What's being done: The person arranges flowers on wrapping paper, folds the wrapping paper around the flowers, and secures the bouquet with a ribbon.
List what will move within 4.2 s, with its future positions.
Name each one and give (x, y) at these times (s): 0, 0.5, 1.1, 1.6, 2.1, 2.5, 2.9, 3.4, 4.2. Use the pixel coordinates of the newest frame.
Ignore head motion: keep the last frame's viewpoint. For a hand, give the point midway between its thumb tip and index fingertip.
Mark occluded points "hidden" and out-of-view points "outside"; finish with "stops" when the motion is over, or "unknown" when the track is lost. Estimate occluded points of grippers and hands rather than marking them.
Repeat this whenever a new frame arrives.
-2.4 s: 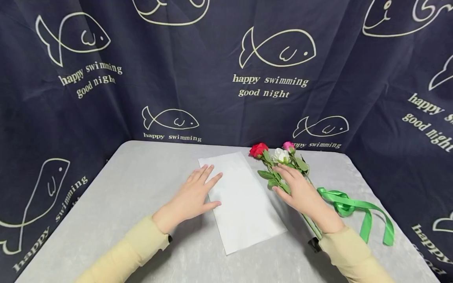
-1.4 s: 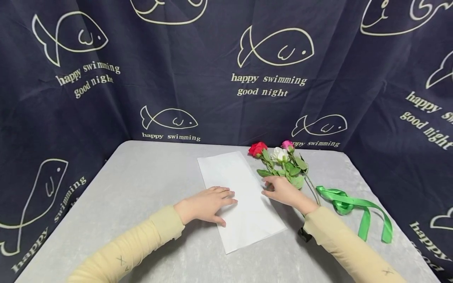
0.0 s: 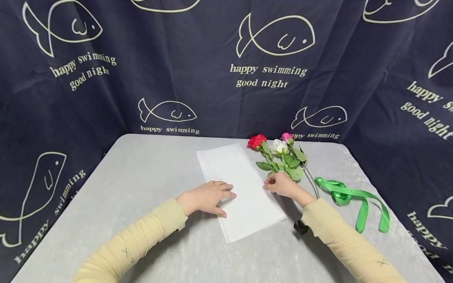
white wrapping paper: (241, 190) (241, 190) (241, 188) (241, 188) (241, 188) (238, 189) (232, 191) (226, 192) (213, 197)
left hand: (235, 208) (235, 207) (243, 178) (255, 160) (251, 161) (237, 162) (220, 161) (193, 169) (169, 202)
right hand: (269, 188) (270, 184) (268, 176) (263, 169) (265, 169) (267, 175) (268, 180) (270, 186) (272, 189)

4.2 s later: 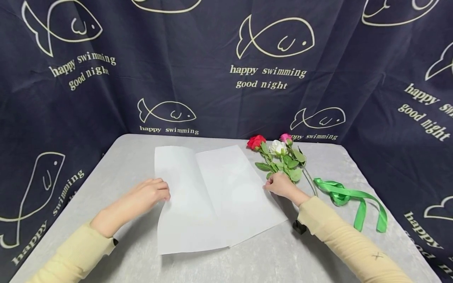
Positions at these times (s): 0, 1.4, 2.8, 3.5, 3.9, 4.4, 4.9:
left hand: (169, 202) (204, 182) (204, 189) (205, 191) (203, 195) (203, 202) (205, 202)
right hand: (272, 189) (249, 202) (240, 237) (247, 231) (251, 226) (256, 223) (258, 221)

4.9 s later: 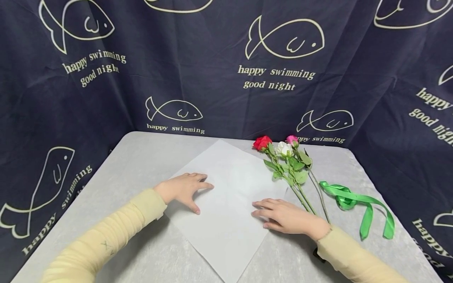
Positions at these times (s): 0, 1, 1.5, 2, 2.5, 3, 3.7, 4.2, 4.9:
red rose: (280, 167) (280, 167) (280, 167) (280, 167) (280, 167) (279, 169) (278, 168) (276, 165) (270, 159)
left hand: (210, 201) (213, 198) (201, 199) (184, 195) (172, 194) (170, 195) (172, 198) (175, 199) (198, 200)
right hand: (262, 222) (264, 223) (260, 222) (276, 203) (295, 191) (301, 194) (304, 193) (299, 191) (288, 184)

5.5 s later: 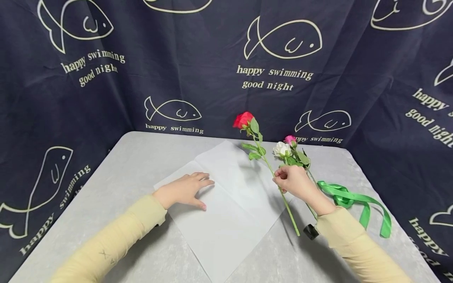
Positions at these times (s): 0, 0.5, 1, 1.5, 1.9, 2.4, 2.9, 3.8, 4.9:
red rose: (263, 154) (261, 153) (260, 151) (248, 151) (237, 153) (230, 161) (222, 163) stops
left hand: (214, 196) (223, 198) (227, 198) (219, 196) (208, 195) (193, 197) (187, 203) (187, 204) (198, 199)
right hand: (279, 179) (278, 177) (276, 176) (262, 176) (248, 178) (238, 183) (230, 184) stops

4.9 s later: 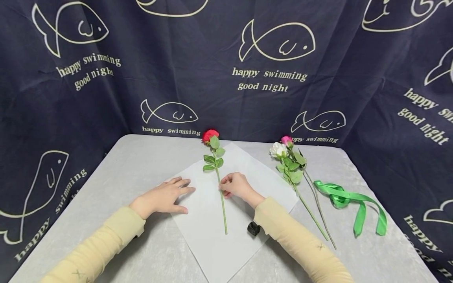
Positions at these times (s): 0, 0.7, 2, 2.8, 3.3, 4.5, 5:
white rose: (289, 172) (289, 172) (289, 172) (287, 172) (288, 170) (268, 152) (247, 155)
right hand: (224, 187) (245, 181) (300, 177) (302, 190) (300, 188) (278, 167) (255, 169)

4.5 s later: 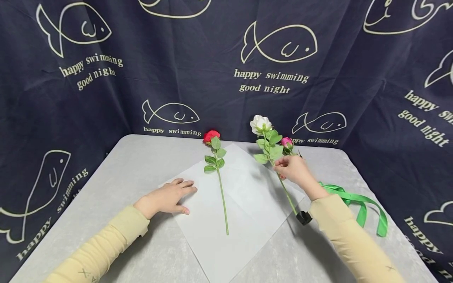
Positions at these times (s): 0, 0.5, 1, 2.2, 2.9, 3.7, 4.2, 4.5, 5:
white rose: (270, 153) (249, 155) (236, 163) (228, 168) stops
pink rose: (294, 154) (294, 154) (294, 154) (294, 154) (294, 154) (294, 154) (294, 154) (294, 154) (308, 168)
right hand: (279, 168) (256, 170) (241, 175) (236, 178) (259, 166) (301, 165) (319, 175) (322, 181) (315, 184)

